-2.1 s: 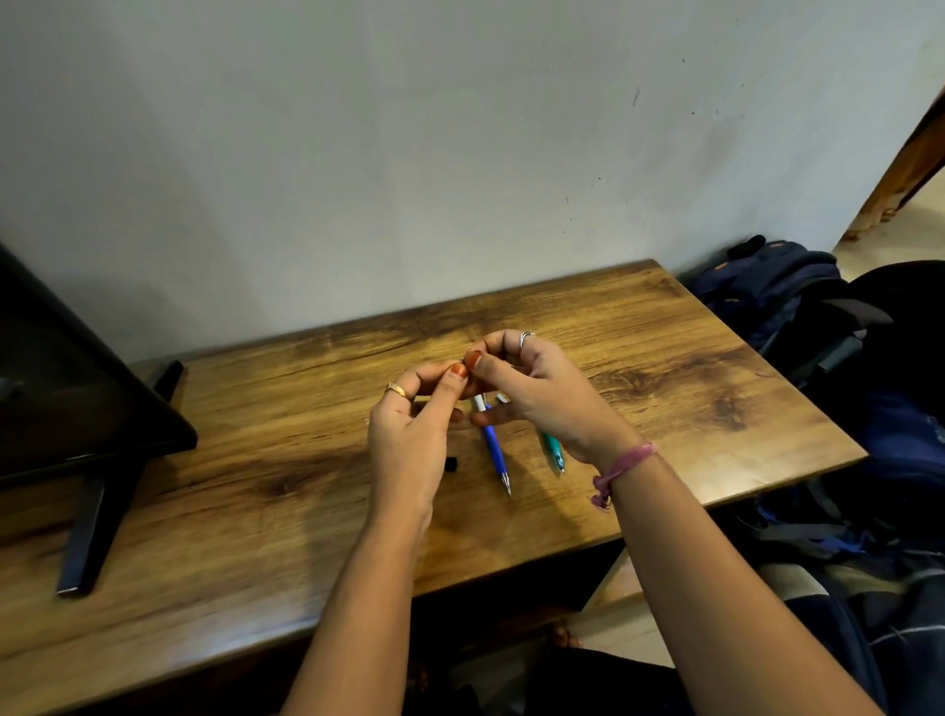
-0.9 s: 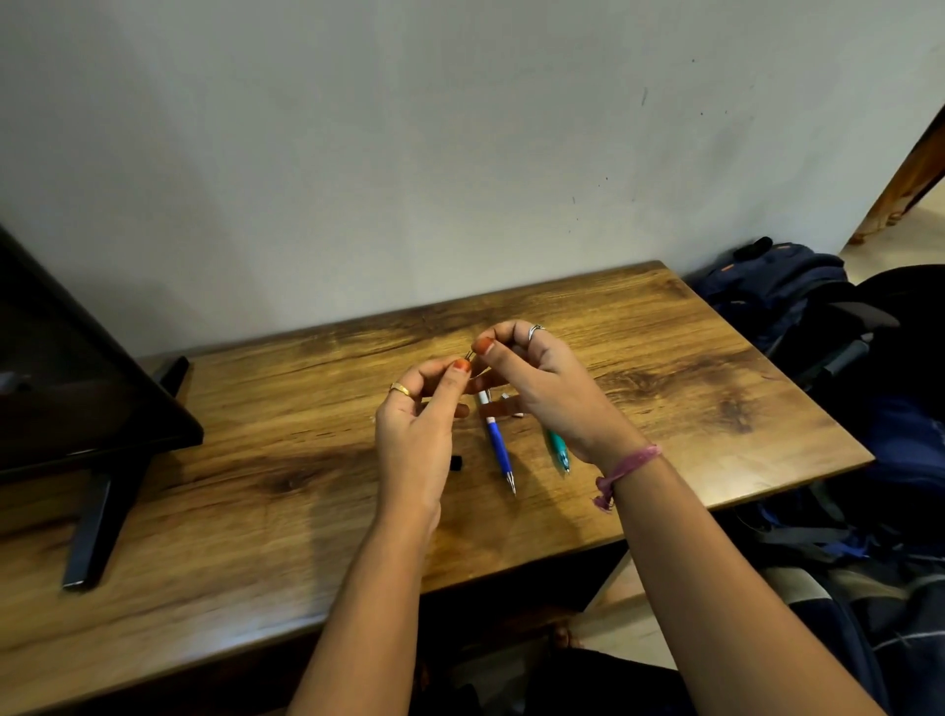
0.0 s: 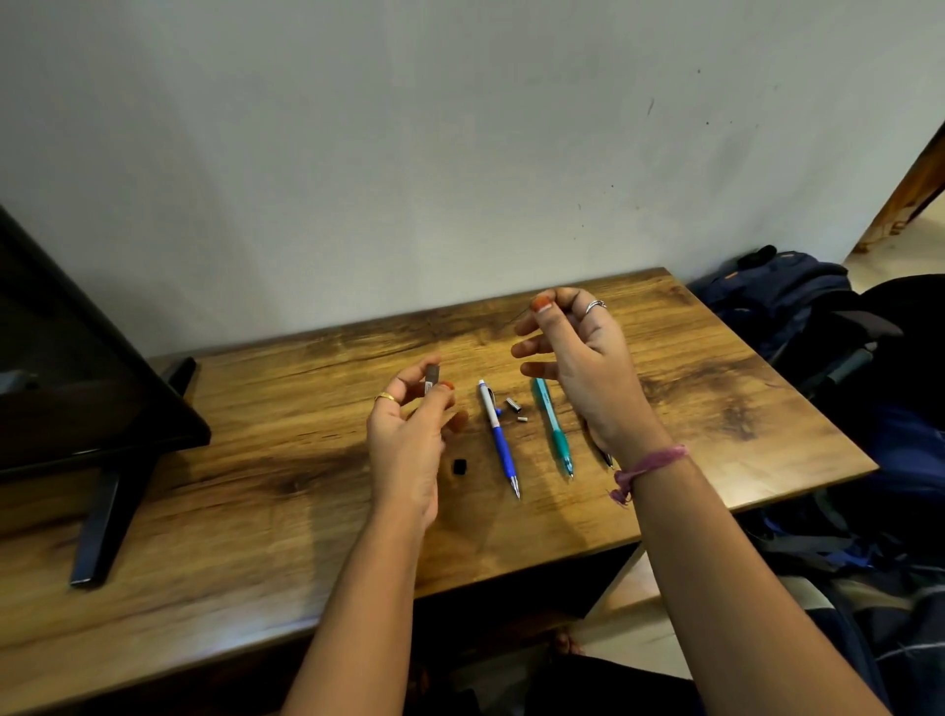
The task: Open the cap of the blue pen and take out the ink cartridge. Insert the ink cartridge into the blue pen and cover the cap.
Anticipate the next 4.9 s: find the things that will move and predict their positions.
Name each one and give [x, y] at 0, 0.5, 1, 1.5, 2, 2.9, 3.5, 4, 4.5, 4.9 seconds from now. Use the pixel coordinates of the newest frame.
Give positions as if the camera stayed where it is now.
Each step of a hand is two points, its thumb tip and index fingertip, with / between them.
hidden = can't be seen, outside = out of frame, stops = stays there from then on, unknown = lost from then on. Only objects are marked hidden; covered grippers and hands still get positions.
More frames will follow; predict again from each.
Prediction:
blue and silver mechanical pen: [499, 438] [499, 438] [499, 438] [505, 430] [491, 347] [500, 343] [505, 351] [507, 351] [503, 353] [523, 371]
slim lead refill case: [431, 384] [427, 429] [428, 439] [430, 449] stops
thin lead refill: [517, 319] [515, 324] [524, 322] [533, 320] [539, 295] [545, 261] [560, 273] [553, 283] hidden hidden
left hand: [446, 384]/[435, 358] [442, 419]/[426, 415] [467, 396]/[436, 392] [513, 439]/[492, 438] [502, 383]/[487, 355] [498, 378]/[488, 360] [498, 384]/[488, 361] [499, 384]/[489, 361] [507, 386]/[493, 360] [464, 374]/[448, 357]
right hand: [540, 299]/[530, 304] [534, 305]/[524, 311] [545, 301]/[535, 307] [556, 298]/[545, 300] [562, 270]/[556, 273] [572, 235]/[570, 231] [581, 246]/[575, 247] [571, 277]/[553, 269] [503, 384]/[500, 368] [516, 381]/[518, 378]

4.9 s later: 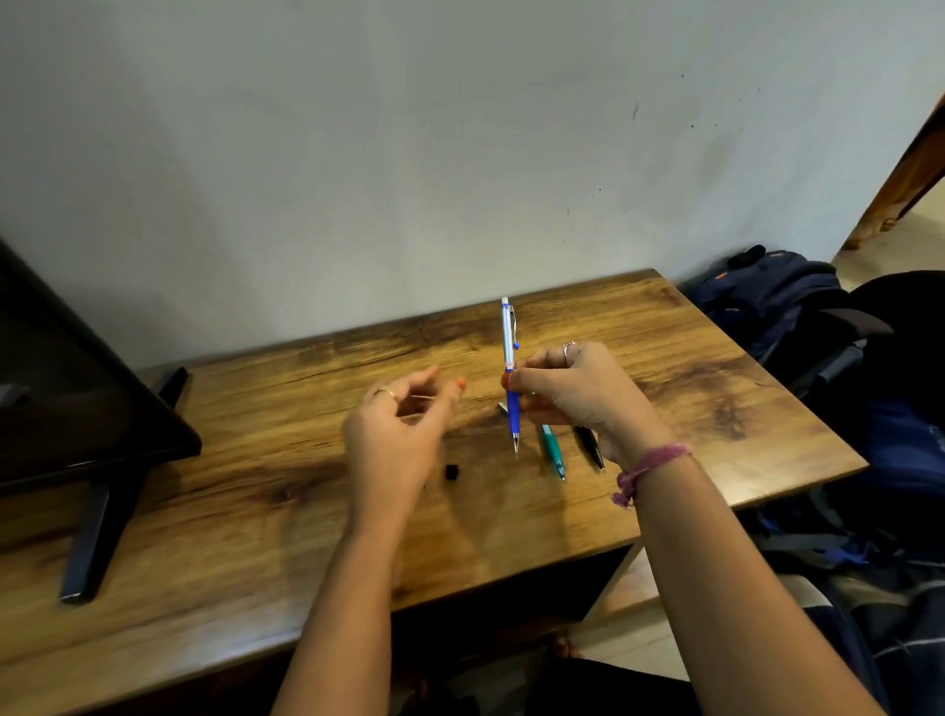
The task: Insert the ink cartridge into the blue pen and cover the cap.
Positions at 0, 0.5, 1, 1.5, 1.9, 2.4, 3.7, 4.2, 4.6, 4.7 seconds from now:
blue and silver mechanical pen: [511, 375] [494, 440] stops
slim lead refill case: [421, 455] [421, 455] [421, 455] [421, 438] [421, 438] [437, 367] [457, 370] [433, 376] [423, 435] [427, 442]
small black case cap: [452, 472] [452, 472] hidden hidden hidden [488, 312] [486, 333] [448, 336] [426, 412] [429, 421]
left hand: [453, 379]/[437, 362] [390, 380]/[391, 363] [391, 385]/[396, 374] [434, 433]/[406, 462] [432, 443]/[425, 456] [442, 380]/[430, 360] [451, 387]/[444, 362] [437, 387]/[427, 366] [429, 443]/[425, 449] [430, 448]/[422, 455]
right hand: [506, 385]/[508, 382] [493, 430]/[501, 427] [440, 458]/[452, 446] [457, 444]/[458, 439] [471, 422]/[470, 416] [497, 313]/[494, 296] [494, 332]/[481, 316] [515, 324]/[500, 297] [526, 346]/[512, 334] [528, 350]/[514, 338]

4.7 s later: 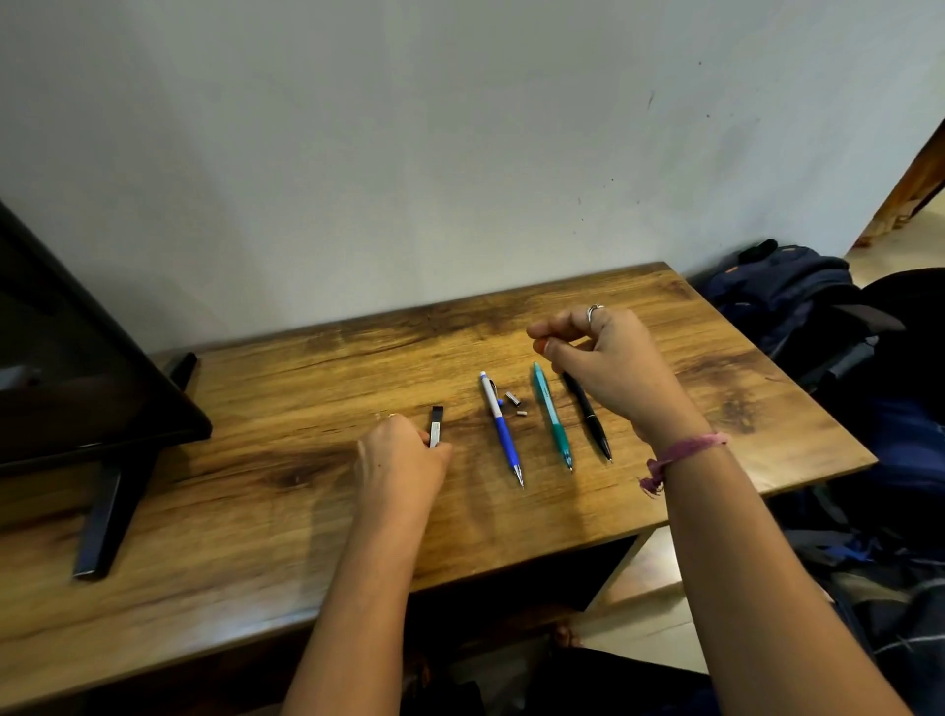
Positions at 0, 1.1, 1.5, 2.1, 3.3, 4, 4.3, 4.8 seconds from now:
blue and silver mechanical pen: [502, 428] [502, 428] [502, 426] [483, 403] [503, 334] [510, 338] [522, 340] [479, 320]
small pen eraser plug: [520, 413] hidden hidden hidden [557, 255] [570, 274] [564, 274] [492, 247]
left hand: [438, 437]/[431, 444] [484, 394]/[467, 397] [527, 432]/[493, 435] [492, 418]/[488, 426] [486, 374]/[476, 353] [483, 372]/[479, 348] [503, 384]/[499, 359] [474, 368]/[475, 357]
right hand: [540, 340]/[525, 328] [519, 388]/[523, 391] [541, 366]/[540, 373] [545, 334]/[529, 329] [570, 248]/[559, 243] [577, 266]/[562, 258] [574, 266]/[559, 250] [511, 376]/[507, 370]

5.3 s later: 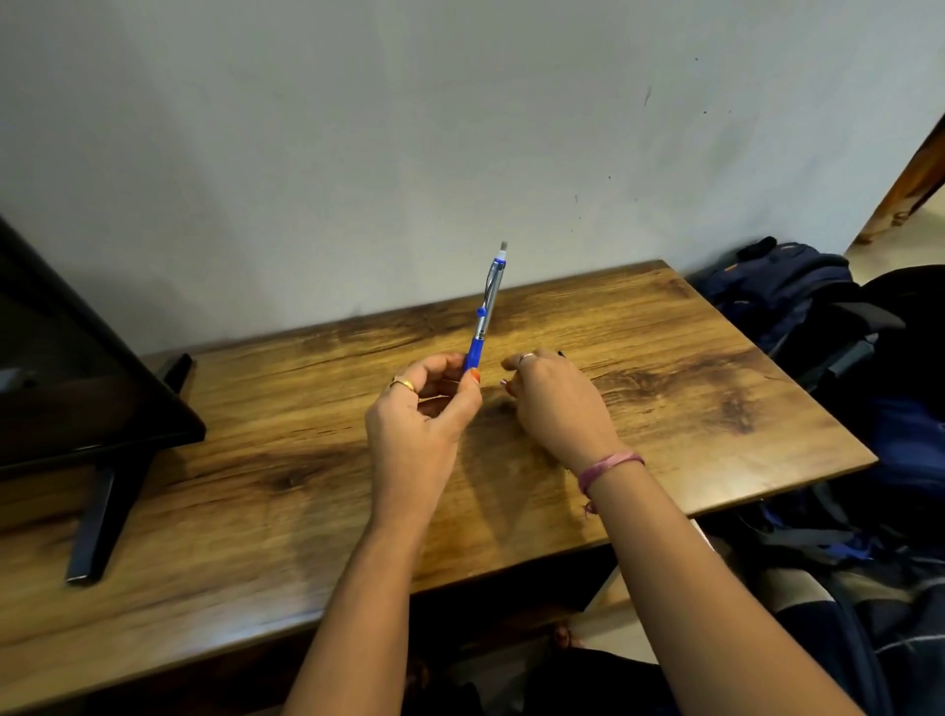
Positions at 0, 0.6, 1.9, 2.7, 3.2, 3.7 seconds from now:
blue and silver mechanical pen: [484, 320] [508, 332] [516, 320] [596, 314] [604, 315] [613, 317]
silver pen end cap: [506, 384] [551, 257] [541, 251] [658, 252] [667, 265] [677, 278]
left hand: [474, 373]/[473, 359] [488, 384]/[487, 357] [493, 384]/[493, 359] [367, 349]/[397, 362] [349, 353]/[378, 364] [345, 354]/[374, 365]
right hand: [516, 373]/[502, 357] [567, 252]/[553, 230] [547, 279]/[538, 236] [664, 253]/[593, 259] unknown

